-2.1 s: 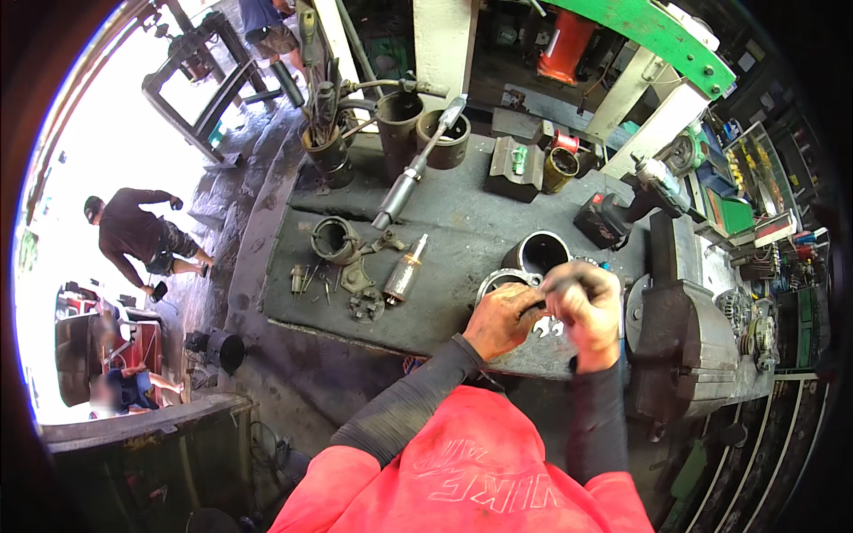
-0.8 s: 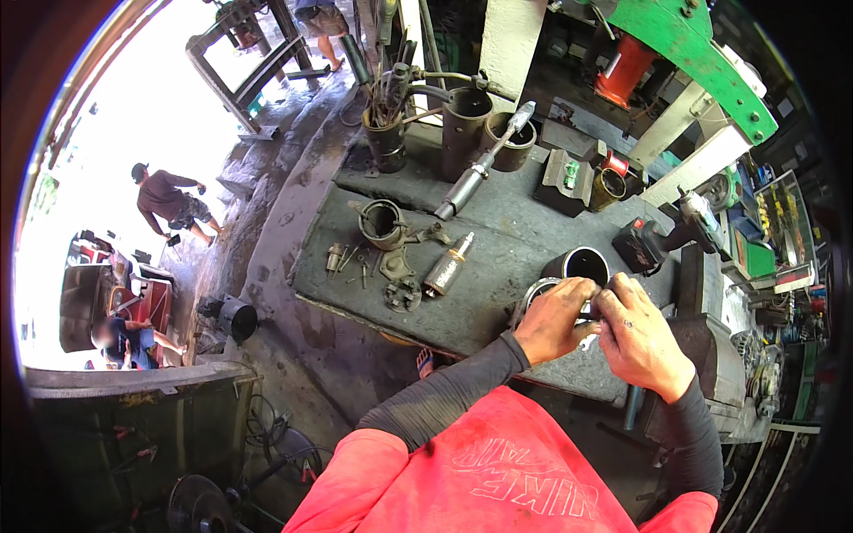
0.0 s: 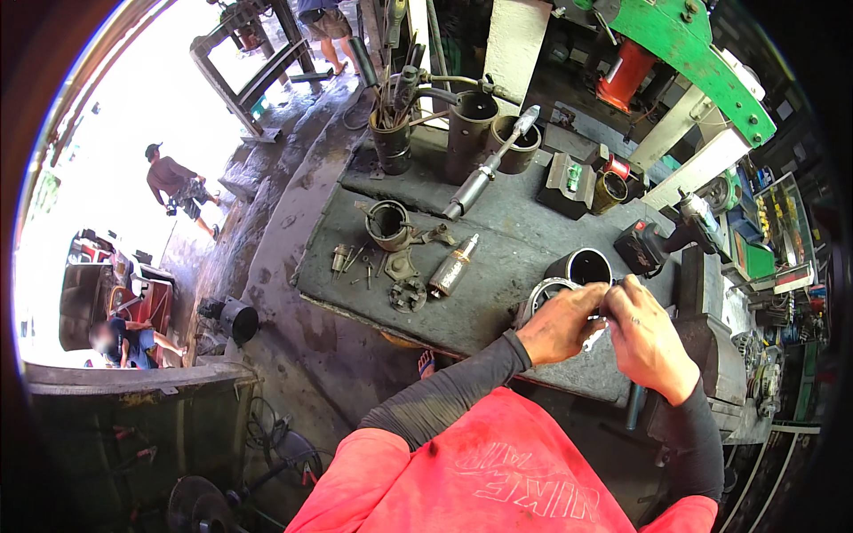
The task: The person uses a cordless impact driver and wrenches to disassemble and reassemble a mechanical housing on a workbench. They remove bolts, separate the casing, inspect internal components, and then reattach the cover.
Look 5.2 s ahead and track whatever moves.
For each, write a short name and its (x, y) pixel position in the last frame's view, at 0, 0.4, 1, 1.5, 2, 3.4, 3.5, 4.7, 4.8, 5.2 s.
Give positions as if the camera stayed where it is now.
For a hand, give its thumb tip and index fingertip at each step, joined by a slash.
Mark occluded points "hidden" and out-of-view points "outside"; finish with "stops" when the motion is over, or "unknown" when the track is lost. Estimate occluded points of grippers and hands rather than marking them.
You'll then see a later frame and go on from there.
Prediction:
long steel socket wrench: (600, 312) (600, 312) (605, 306) (596, 310) (600, 308) hidden hidden (601, 372) (598, 366) (607, 352)
small dark bolt: hidden hidden hidden hidden hidden hidden hidden (526, 278) (489, 280) (368, 291)
left hand: (596, 325)/(601, 302) (594, 327)/(602, 300) (591, 328)/(595, 308) (590, 323)/(594, 294) (597, 325)/(600, 296) (561, 324)/(566, 308) (562, 323)/(567, 308) (537, 286)/(536, 278) (500, 286)/(494, 277) (376, 292)/(370, 283)
right hand: (605, 322)/(610, 301) (601, 321)/(608, 304) (611, 309)/(619, 289) (600, 319)/(613, 299) (593, 327)/(602, 292) (602, 317)/(607, 280) (603, 315)/(609, 281) (593, 388)/(599, 389) (593, 383)/(602, 382) (603, 368)/(607, 360)

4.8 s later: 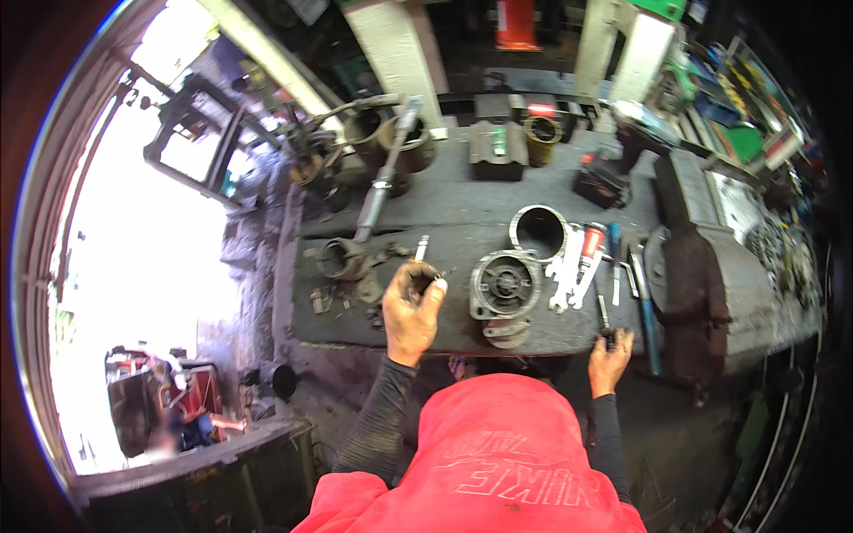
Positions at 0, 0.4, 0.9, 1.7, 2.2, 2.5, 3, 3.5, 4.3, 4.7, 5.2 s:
cast metal starter housing: (505, 285) (505, 285) (500, 290) (509, 248) (514, 209) (551, 203) (541, 231) (527, 231) (519, 259) (545, 277) (542, 271)
metal gear cover with bearing: (507, 330) (507, 330) (487, 337) hidden hidden hidden hidden hidden hidden (501, 272) (508, 279)
small dark bolt: (428, 280) (354, 321) hidden hidden hidden hidden hidden hidden hidden hidden hidden
left hand: (441, 282)/(432, 276) (361, 319)/(353, 314) (475, 313)/(497, 325) (497, 244)/(503, 235) (532, 225)/(462, 201) (561, 237)/(506, 194) (537, 245)/(536, 199) (507, 217)/(522, 205) (506, 211)/(521, 216) (487, 270)/(489, 265) (533, 306)/(535, 241)
right hand: (605, 336)/(614, 332) (604, 319)/(606, 309) (479, 304)/(500, 251) (558, 273)/(558, 196) (560, 247)/(559, 201) (571, 259)/(577, 214) (562, 270)/(569, 228) (551, 274)/(550, 214) (529, 288)/(562, 250) (563, 275)/(546, 246) (539, 312)/(567, 241)

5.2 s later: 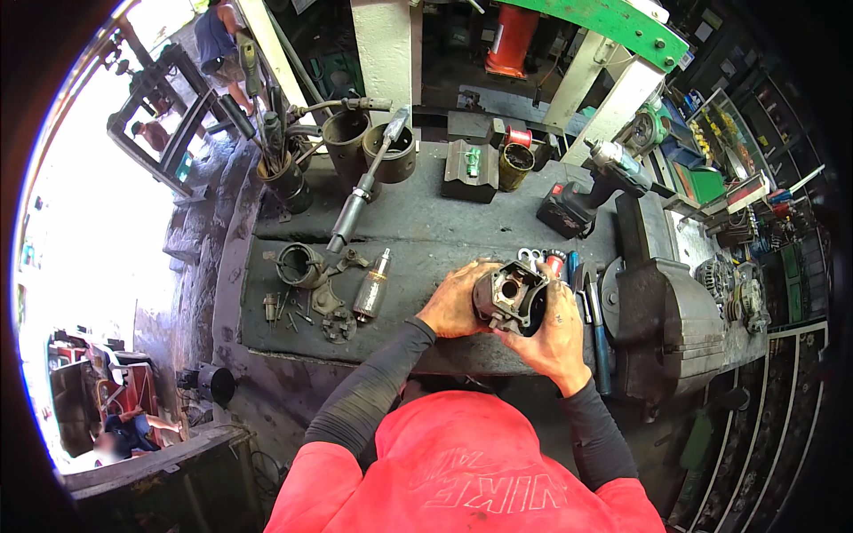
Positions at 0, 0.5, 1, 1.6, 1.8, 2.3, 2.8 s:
cast metal starter housing: (512, 296) (513, 299) (522, 288) (569, 280) (568, 281) (562, 293) (550, 309)
metal gear cover with bearing: (477, 301) (477, 302) (483, 304) (496, 300) (491, 300) stops
left hand: (494, 327)/(502, 265) (497, 327)/(495, 267) (503, 328)/(496, 267) (501, 327)/(486, 268) (489, 331)/(456, 273) (452, 357)/(448, 344) (513, 332)/(520, 330)
right hand: (505, 334)/(539, 269) (512, 332)/(537, 274) (520, 325)/(547, 263) (578, 287)/(563, 273) (578, 285)/(564, 275) (570, 294)/(557, 288) (557, 313)/(543, 309)

